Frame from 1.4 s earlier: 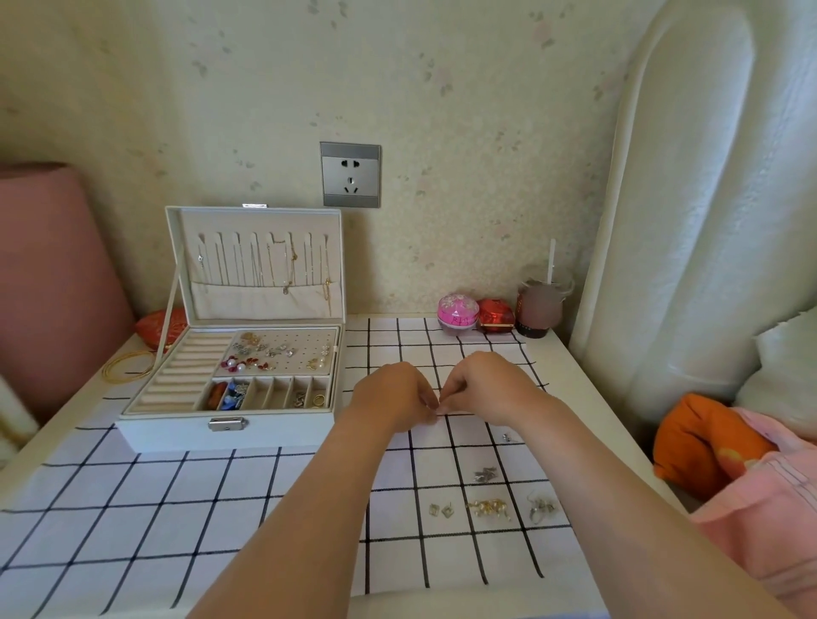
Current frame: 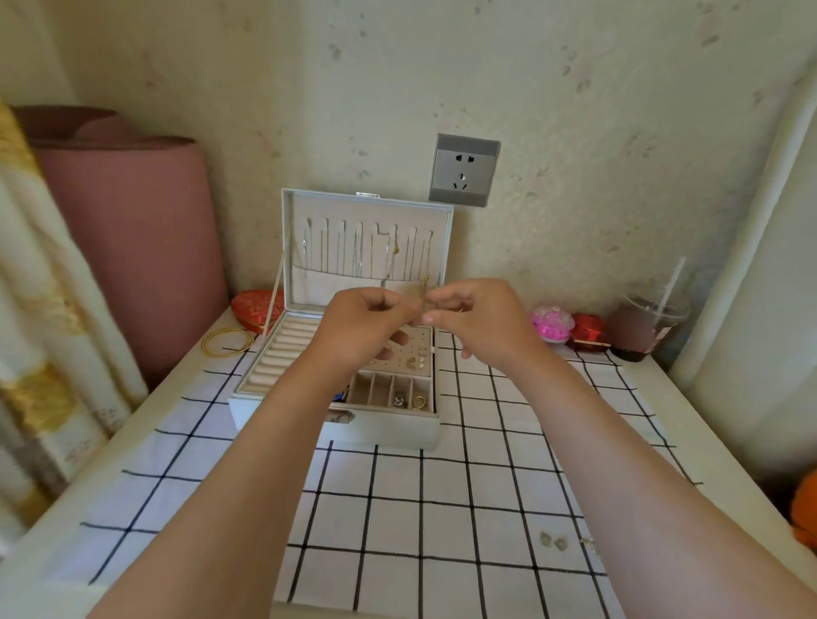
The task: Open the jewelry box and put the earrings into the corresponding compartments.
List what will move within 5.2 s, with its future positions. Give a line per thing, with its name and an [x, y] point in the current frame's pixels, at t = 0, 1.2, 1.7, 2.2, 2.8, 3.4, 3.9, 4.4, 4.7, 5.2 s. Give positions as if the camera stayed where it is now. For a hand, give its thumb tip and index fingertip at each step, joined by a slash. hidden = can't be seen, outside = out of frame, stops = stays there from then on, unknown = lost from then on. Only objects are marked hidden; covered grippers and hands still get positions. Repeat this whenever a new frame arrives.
small stud earring: [424, 313] [396, 300] [390, 317] [398, 354] [396, 356] hidden hidden hidden hidden hidden
small stud earring: [420, 309] [393, 299] [374, 315] [371, 317] [376, 320] [382, 321] [395, 344] [392, 361] hidden hidden
left hand: [416, 305]/[415, 313] [394, 299]/[402, 308] [371, 309]/[374, 315] [369, 314]/[372, 319] [375, 317]/[376, 322] [382, 317]/[388, 328] [376, 336]/[392, 341] [381, 353]/[387, 351] [398, 345]/[405, 336] [543, 404]/[550, 395]
right hand: [425, 316]/[426, 295] [398, 305]/[397, 299] [391, 315]/[391, 316] [396, 347]/[395, 353] [404, 350]/[402, 361] [388, 327]/[382, 317] [395, 342]/[396, 342] [398, 360]/[395, 371] [428, 351]/[412, 351] [600, 398]/[564, 386]

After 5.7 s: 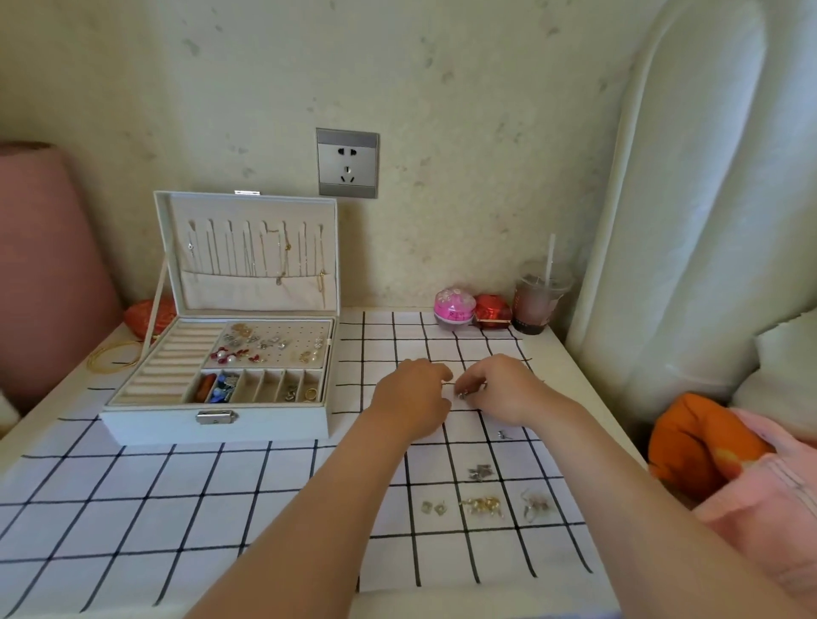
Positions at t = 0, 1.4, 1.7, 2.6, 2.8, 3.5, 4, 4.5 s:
silver dangling earrings: [460, 392] [315, 365] [250, 385] [256, 378] [260, 388] [263, 391] stops
left hand: [447, 395]/[451, 368] [301, 339]/[310, 335] [241, 354]/[243, 346] [246, 368]/[255, 360] [247, 387]/[261, 372] [306, 381]/[315, 372] [429, 516]/[428, 489] [403, 483]/[406, 480]
right hand: [468, 395]/[452, 390] [320, 364]/[316, 361] [262, 385]/[255, 382] [266, 376]/[259, 377] [258, 373]/[263, 377] [344, 383]/[324, 391] [441, 515]/[435, 493] [431, 471]/[434, 470]

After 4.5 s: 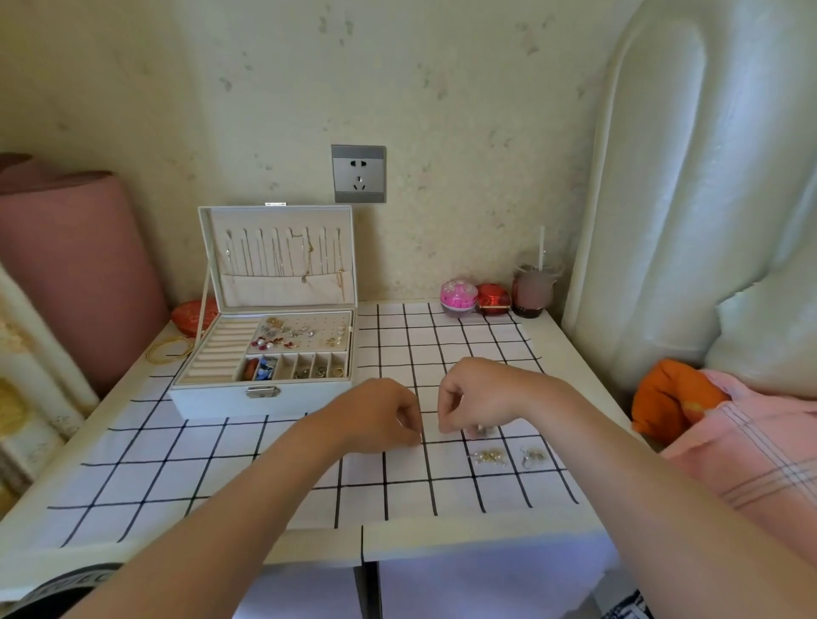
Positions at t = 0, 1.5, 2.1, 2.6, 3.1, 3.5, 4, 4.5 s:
pale green stud earring: hidden [265, 277] [291, 287] [287, 316] hidden hidden hidden hidden
pale green stud earring: hidden [265, 276] [264, 291] [257, 296] [260, 294] [261, 278] [296, 316] [295, 318]
left hand: [420, 437]/[422, 435] [267, 272]/[270, 276] [262, 289]/[256, 289] [253, 293]/[247, 297] [253, 290]/[254, 294] [251, 274]/[260, 279] [286, 319]/[282, 301] [289, 334]/[285, 309]
right hand: [442, 428]/[445, 426] [262, 277]/[263, 273] [285, 286]/[283, 287] [281, 313]/[283, 312] [280, 305]/[276, 311] [257, 287]/[252, 272] [291, 316]/[291, 316] [292, 316]/[293, 320]

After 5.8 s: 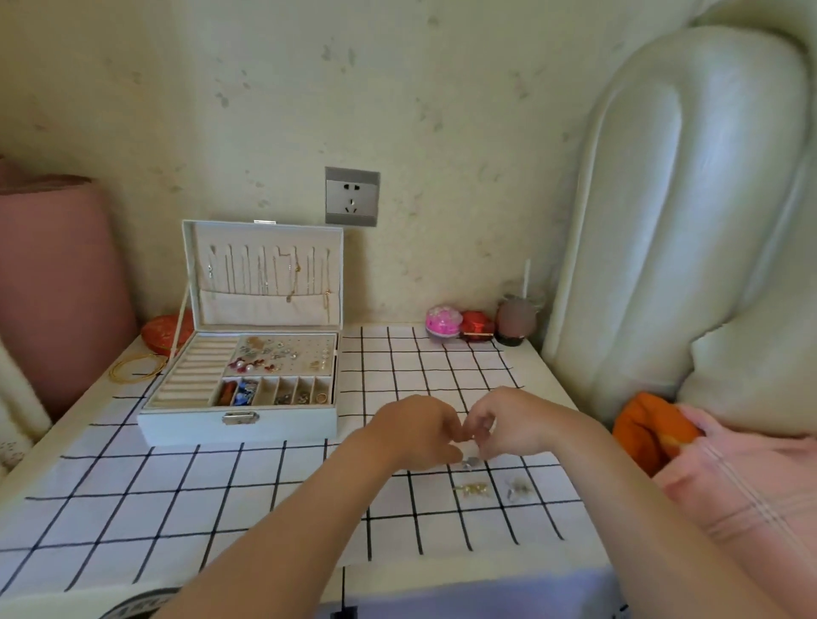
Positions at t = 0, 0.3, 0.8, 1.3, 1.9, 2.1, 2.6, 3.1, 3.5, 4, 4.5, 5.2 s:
dark silver earring: [475, 462] [473, 465] [428, 400] [337, 334] [270, 299] [276, 300] [300, 348] [298, 342] hidden hidden hidden hidden
dark silver earring: [467, 465] [469, 469] [419, 398] [332, 334] [267, 299] [267, 303] [267, 311] [269, 308] [269, 303] [305, 350] [307, 346] hidden
left hand: [464, 451]/[463, 438] [474, 470]/[465, 459] [420, 401]/[420, 392] [331, 335]/[337, 330] [274, 305]/[277, 311] [266, 306]/[265, 304] [268, 310]/[265, 307] [269, 306]/[266, 305] [267, 298]/[269, 299] [298, 353]/[305, 337] [301, 358]/[305, 340] [392, 360]/[396, 347]
right hand: [478, 458]/[465, 445] [472, 471]/[471, 461] [429, 409]/[421, 398] [337, 332]/[337, 332] [273, 305]/[268, 292] [284, 304]/[280, 299] [302, 345]/[300, 346] [300, 339]/[300, 346] [269, 313]/[268, 303] [310, 351]/[310, 351] [304, 341]/[322, 356] [423, 358]/[410, 357]

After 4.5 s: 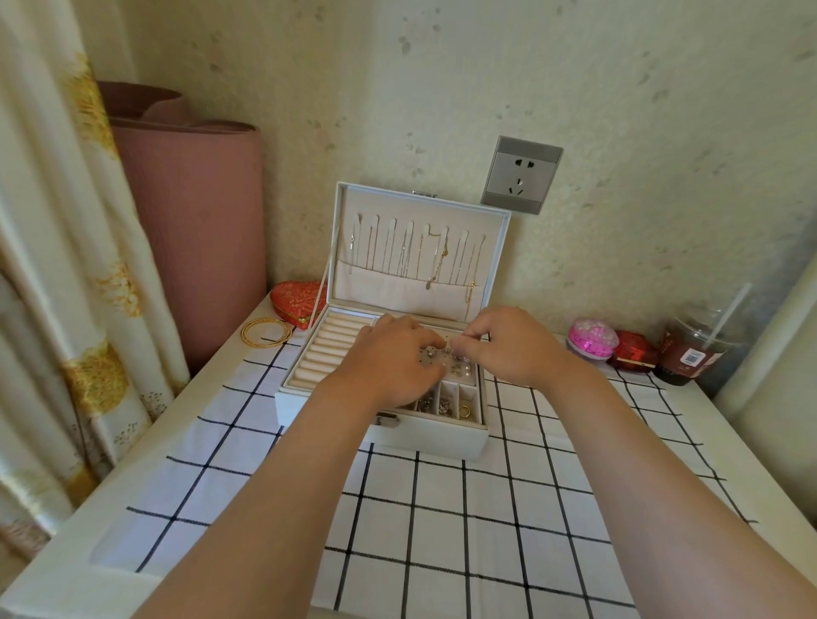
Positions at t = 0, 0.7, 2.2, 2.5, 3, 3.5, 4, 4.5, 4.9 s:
tiny silver stud earrings: [665, 499] [665, 499] [555, 392] [463, 345] [432, 351] [429, 356] [419, 317] [434, 344] [431, 363]
left hand: [445, 359]/[446, 337] [571, 388]/[571, 371] [546, 383]/[564, 389] [449, 315]/[459, 308] [398, 301]/[405, 292] [402, 301]/[412, 290] [412, 315]/[417, 306] [429, 339]/[427, 327] [411, 358]/[419, 351]
right hand: [450, 339]/[465, 359] [591, 387]/[573, 383] [556, 399]/[551, 402] [466, 345]/[457, 345] [436, 346]/[429, 348] [434, 350]/[425, 353] [435, 342]/[428, 328] [436, 344]/[432, 342] [432, 361]/[428, 365]

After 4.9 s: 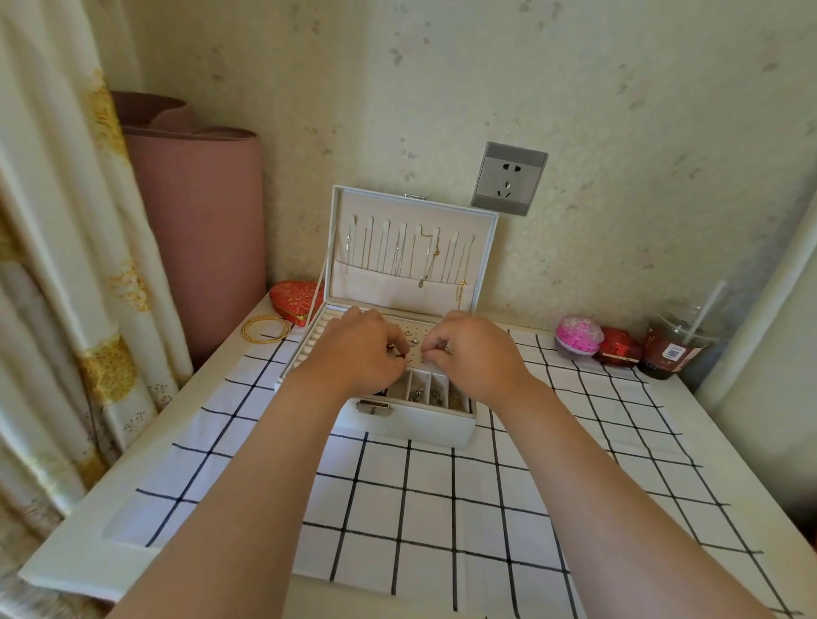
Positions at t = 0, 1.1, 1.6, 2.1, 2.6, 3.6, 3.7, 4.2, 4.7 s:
gold pearl earrings: [641, 559] [641, 559] [648, 561] [605, 467] [535, 364] [422, 292] [418, 296] [424, 312] [423, 320]
left hand: [404, 352]/[412, 346] [588, 463]/[589, 458] [651, 574]/[635, 551] [601, 463]/[608, 462] [535, 361]/[531, 359] [404, 289]/[408, 291] [398, 285]/[401, 294] stops
right hand: [423, 354]/[419, 358] [602, 467]/[596, 466] [657, 578]/[655, 559] [612, 469]/[611, 477] [537, 351]/[527, 357] [438, 299]/[430, 287] [435, 305]/[428, 291] [430, 316]/[422, 310] [428, 320]/[422, 318]

